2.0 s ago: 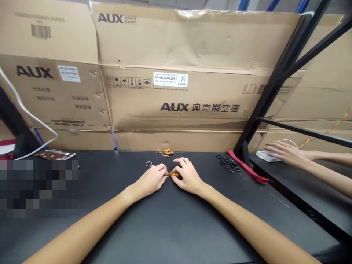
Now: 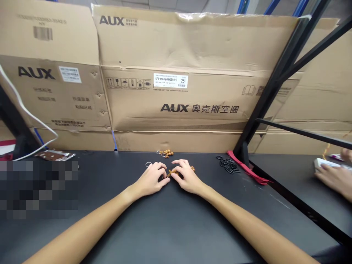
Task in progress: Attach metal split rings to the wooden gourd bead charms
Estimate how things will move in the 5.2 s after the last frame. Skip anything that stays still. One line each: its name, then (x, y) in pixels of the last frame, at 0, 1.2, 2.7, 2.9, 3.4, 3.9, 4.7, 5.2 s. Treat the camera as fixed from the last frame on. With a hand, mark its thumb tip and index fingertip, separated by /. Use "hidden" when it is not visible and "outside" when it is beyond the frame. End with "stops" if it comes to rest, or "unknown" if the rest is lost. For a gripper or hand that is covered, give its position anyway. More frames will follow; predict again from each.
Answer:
wooden gourd bead charm: (172, 173) (177, 171) (191, 165) stops
wooden gourd bead charm: (167, 155) (167, 155) (173, 176) (172, 177) (174, 178) stops
metal split ring: (167, 175) (160, 171) (153, 164) stops
left hand: (168, 178)/(165, 180) (162, 173)/(158, 174) (166, 181)/(167, 183) (167, 181)/(165, 183) (166, 177)/(166, 181) stops
right hand: (173, 174)/(172, 175) (178, 173)/(176, 168) (172, 179)/(170, 176) stops

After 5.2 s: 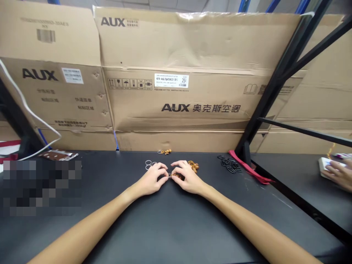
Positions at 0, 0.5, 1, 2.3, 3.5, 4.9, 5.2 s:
wooden gourd bead charm: (168, 152) (168, 152) (168, 152) (168, 152) (169, 175) (169, 175) (170, 172)
metal split ring: (169, 177) (170, 176) (169, 176) (157, 167) (155, 162) stops
metal split ring: (159, 152) (159, 152) (159, 152) (159, 152) (168, 182) hidden hidden
left hand: (167, 177)/(168, 180) (168, 177)/(169, 181) (168, 176)/(169, 180) (158, 168)/(157, 170) (168, 180)/(170, 180) (167, 181)/(167, 184) (167, 181)/(167, 183)
right hand: (173, 177)/(173, 178) (174, 176)/(173, 177) (173, 177)/(172, 178) (180, 168)/(178, 168) (174, 179)/(171, 179) (172, 176)/(173, 179) (174, 174)/(174, 177)

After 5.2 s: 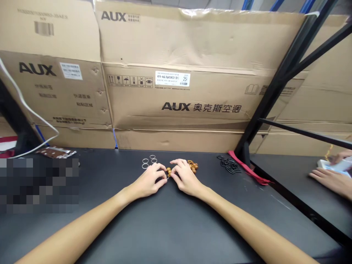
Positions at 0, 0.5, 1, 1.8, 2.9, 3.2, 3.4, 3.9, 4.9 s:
left hand: (166, 180)/(166, 182) (166, 180)/(166, 183) (163, 176)/(162, 180) (155, 166)/(159, 161) (164, 178)/(164, 167) (164, 179)/(164, 168) (164, 179)/(164, 168) (164, 178)/(164, 168) (164, 176)/(155, 165)
right hand: (173, 173)/(173, 177) (171, 177)/(171, 180) (176, 170)/(176, 172) (174, 170)/(172, 166) (168, 181)/(167, 167) (168, 181)/(168, 167) (169, 181)/(168, 167) (168, 181)/(168, 167) (173, 172)/(172, 166)

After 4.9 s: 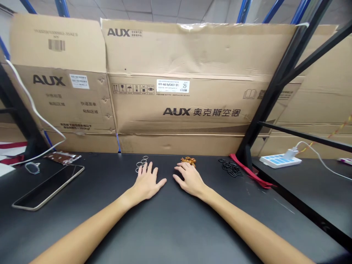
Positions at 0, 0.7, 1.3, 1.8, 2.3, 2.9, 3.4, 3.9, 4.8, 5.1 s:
metal split ring: (144, 167) (165, 174) (165, 177) (165, 179) (164, 175) (164, 176) (165, 176) (166, 178) stops
left hand: (166, 179)/(158, 168) (167, 183)/(172, 181) (166, 181)/(167, 181) (164, 179)/(164, 183) (163, 175)/(163, 179) (163, 175)/(163, 179) (164, 176)/(164, 179) (164, 177)/(164, 180) (165, 178)/(165, 183) (168, 182)/(165, 185)
right hand: (175, 175)/(174, 169) (174, 179)/(170, 173) (181, 179)/(167, 173) (174, 180)/(171, 177) (175, 177)/(173, 178) (175, 178)/(172, 180) (172, 179)/(172, 177) (173, 180)/(173, 181) stops

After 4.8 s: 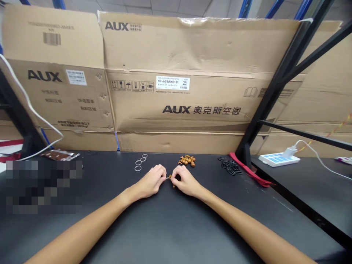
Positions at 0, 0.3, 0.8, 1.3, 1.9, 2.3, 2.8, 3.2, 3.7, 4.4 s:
wooden gourd bead charm: (173, 180) (173, 180) (175, 180) (175, 179) (175, 176) (176, 177) (175, 174) (171, 153) stops
metal split ring: (167, 177) (167, 177) (167, 177) (167, 177) (168, 177) (167, 177) (168, 175) (167, 154) stops
left hand: (165, 177)/(165, 182) (167, 180)/(165, 183) (166, 180)/(165, 183) (167, 180)/(166, 183) (167, 180)/(166, 183) (166, 180)/(165, 183) (167, 180)/(164, 182) (167, 180)/(166, 173) unknown
right hand: (174, 178)/(174, 180) (174, 177)/(175, 179) (171, 179)/(172, 180) (171, 179)/(172, 181) (173, 177)/(174, 178) (173, 178)/(174, 180) (173, 175)/(174, 175) (170, 181)/(168, 173) stops

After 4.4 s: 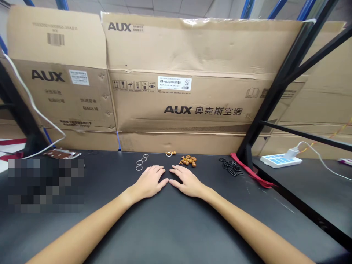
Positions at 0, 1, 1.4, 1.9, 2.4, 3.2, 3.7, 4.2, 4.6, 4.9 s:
wooden gourd bead charm: hidden (182, 161) (180, 162) (179, 161) (175, 165) (173, 175) (179, 176) stops
metal split ring: (139, 168) (158, 171) (165, 173) (166, 175) (168, 177) (168, 178) (168, 178) (170, 180) (170, 180) hidden
left hand: (168, 179)/(166, 172) (166, 179)/(162, 170) (168, 180)/(168, 174) (168, 180)/(169, 176) (169, 179)/(169, 179) (167, 179)/(165, 182) stops
right hand: (171, 181)/(169, 171) (184, 170)/(182, 163) (182, 171)/(178, 165) (182, 168)/(180, 161) (183, 172)/(179, 170) (177, 174)/(175, 170) (180, 177)/(174, 173) (179, 178)/(175, 176) stops

